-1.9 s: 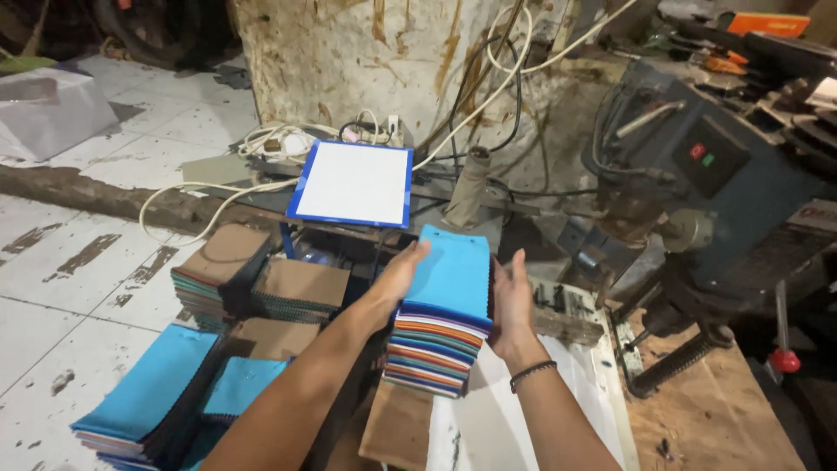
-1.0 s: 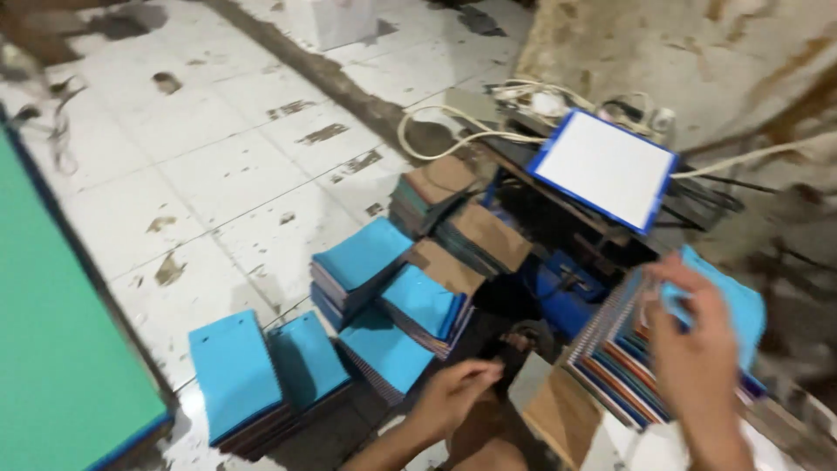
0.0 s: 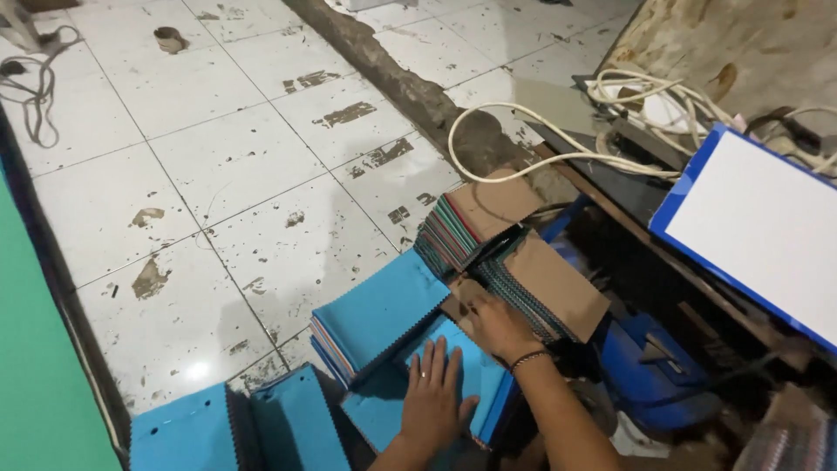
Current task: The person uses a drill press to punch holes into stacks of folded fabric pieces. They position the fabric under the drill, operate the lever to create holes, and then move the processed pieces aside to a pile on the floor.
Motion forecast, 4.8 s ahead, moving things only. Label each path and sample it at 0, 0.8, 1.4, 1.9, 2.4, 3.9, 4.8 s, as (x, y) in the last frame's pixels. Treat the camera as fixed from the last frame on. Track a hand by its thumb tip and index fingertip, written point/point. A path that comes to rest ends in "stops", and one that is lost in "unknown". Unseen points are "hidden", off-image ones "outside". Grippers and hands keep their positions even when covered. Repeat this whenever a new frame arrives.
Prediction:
tan-topped fabric swatch bundle: (463, 301) (476, 325) (493, 317) outside outside outside outside
left hand: (478, 398)/(458, 349) (472, 402)/(460, 346) (477, 385)/(452, 338) outside outside outside outside
right hand: (473, 314)/(470, 307) (476, 297)/(455, 284) (549, 319)/(539, 320) outside outside outside outside

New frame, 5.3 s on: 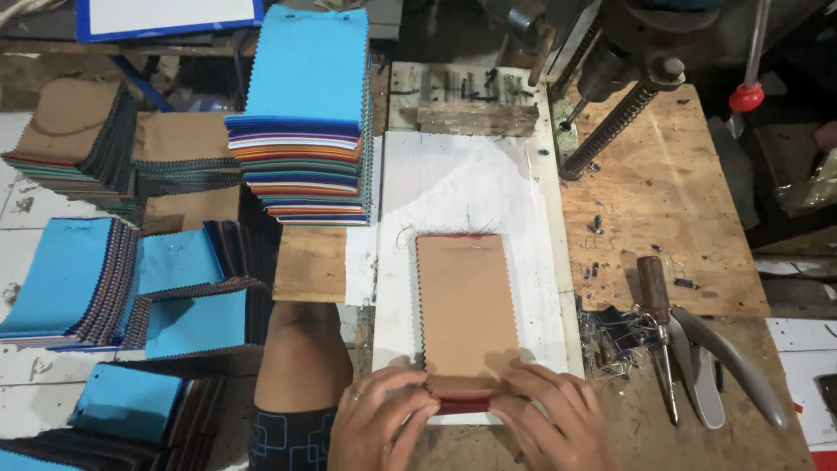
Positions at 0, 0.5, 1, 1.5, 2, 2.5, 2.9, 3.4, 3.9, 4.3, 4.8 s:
tan-topped fabric swatch bundle: (467, 318) (467, 322) (468, 325) (464, 327) (464, 330) (465, 331) (474, 329) (477, 330) (450, 324) stops
gray plier stapler: (719, 366) (719, 366) (719, 366) (719, 366) (719, 366) (719, 366) (719, 366) (724, 337) (477, 295) (471, 293) (461, 283)
left hand: (429, 403)/(430, 403) (434, 423)/(443, 397) (415, 412)/(430, 402) (418, 410)/(419, 382) (414, 443)/(424, 384) (424, 430)/(443, 393) (439, 385)/(422, 339) (445, 267)/(443, 255) (433, 276)/(425, 271) (432, 273)/(425, 271) (434, 275)/(432, 271)
right hand: (493, 410)/(495, 400) (518, 419)/(509, 394) (519, 404)/(517, 403) (523, 366)/(520, 344) (510, 369)/(533, 339) (512, 384)/(530, 349) (654, 340)/(668, 323) (709, 318)/(712, 298) (478, 308)/(485, 278) (478, 313)/(483, 280) (459, 308)/(473, 267)

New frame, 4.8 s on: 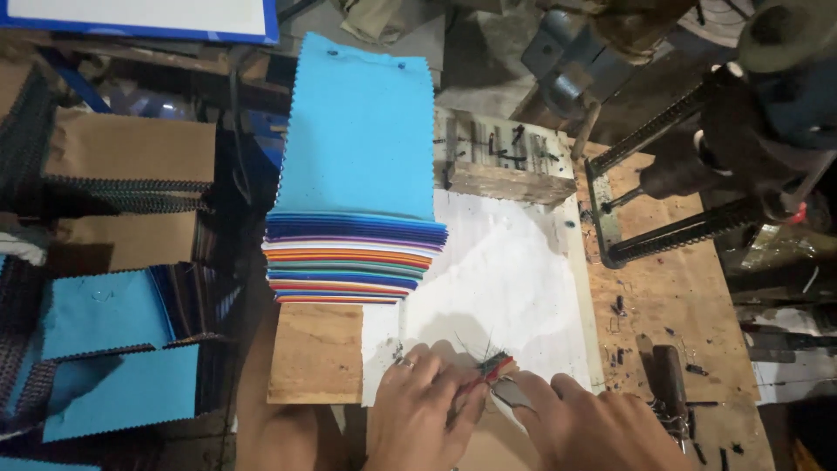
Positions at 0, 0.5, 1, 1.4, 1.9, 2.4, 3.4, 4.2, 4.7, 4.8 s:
tan-topped fabric swatch bundle: (490, 434) (495, 429) (498, 461) (498, 451) outside outside (512, 447) outside stops
gray plier stapler: (513, 398) (505, 405) (517, 428) (522, 415) (533, 441) outside outside stops
left hand: (484, 389)/(474, 376) (481, 385)/(474, 383) (488, 398)/(468, 412) (483, 394)/(479, 400) (485, 396)/(471, 406) (518, 444)/(508, 416) (412, 343)/(437, 326) outside outside outside
right hand: (509, 428)/(516, 369) (517, 431)/(508, 376) (522, 435)/(513, 378) (522, 430)/(507, 384) (536, 441)/(531, 401) (714, 470)/(667, 414) outside/(564, 420) outside outside/(582, 465) (626, 465)/(605, 427)

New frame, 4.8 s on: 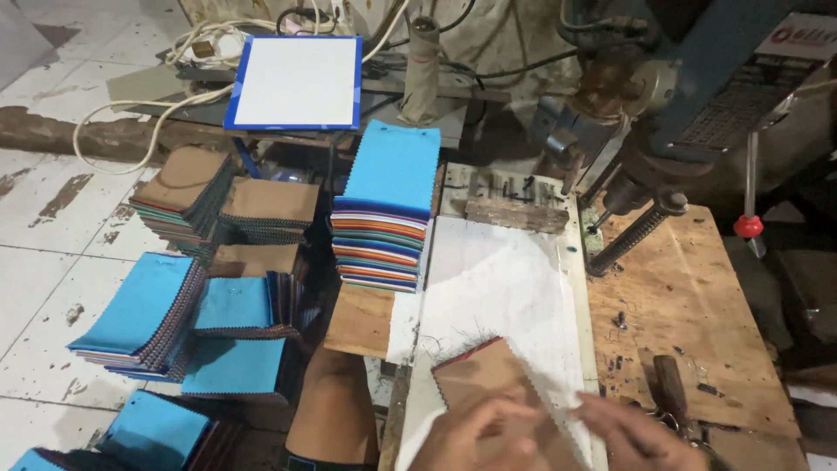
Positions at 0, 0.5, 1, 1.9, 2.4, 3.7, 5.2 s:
tan-topped fabric swatch bundle: (494, 399) (500, 424) (486, 398) (486, 398) hidden hidden (457, 383)
blue-topped fabric swatch bundle: (234, 365) (234, 365) (234, 365) (234, 365) (234, 365) (189, 388) (504, 400)
left hand: (526, 446)/(529, 419) (456, 449)/(462, 405) (457, 467)/(467, 432) outside/(410, 428) (205, 405)/(206, 392) (199, 384)/(164, 384) (472, 448)/(448, 453)
right hand: (590, 428)/(574, 396) (545, 423)/(543, 390) outside/(537, 455) (506, 451)/(491, 421) (231, 364)/(229, 357) (200, 373)/(181, 381) (522, 344)/(522, 300)

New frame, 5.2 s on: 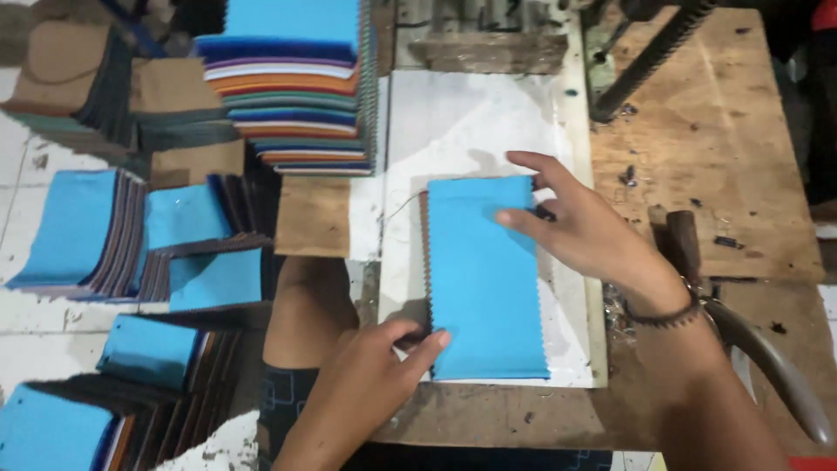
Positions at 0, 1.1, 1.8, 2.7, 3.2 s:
blue-topped fabric swatch bundle: (485, 279) (474, 282) (468, 281) (509, 280) (503, 274)
left hand: (446, 337)/(424, 341) (424, 353)/(413, 371) (422, 351)/(409, 364) (472, 301)/(436, 240) (481, 233)/(429, 193)
right hand: (502, 211)/(503, 155) (496, 211)/(515, 147) (496, 210)/(512, 167) (624, 270)/(596, 222) (600, 229)/(559, 195)

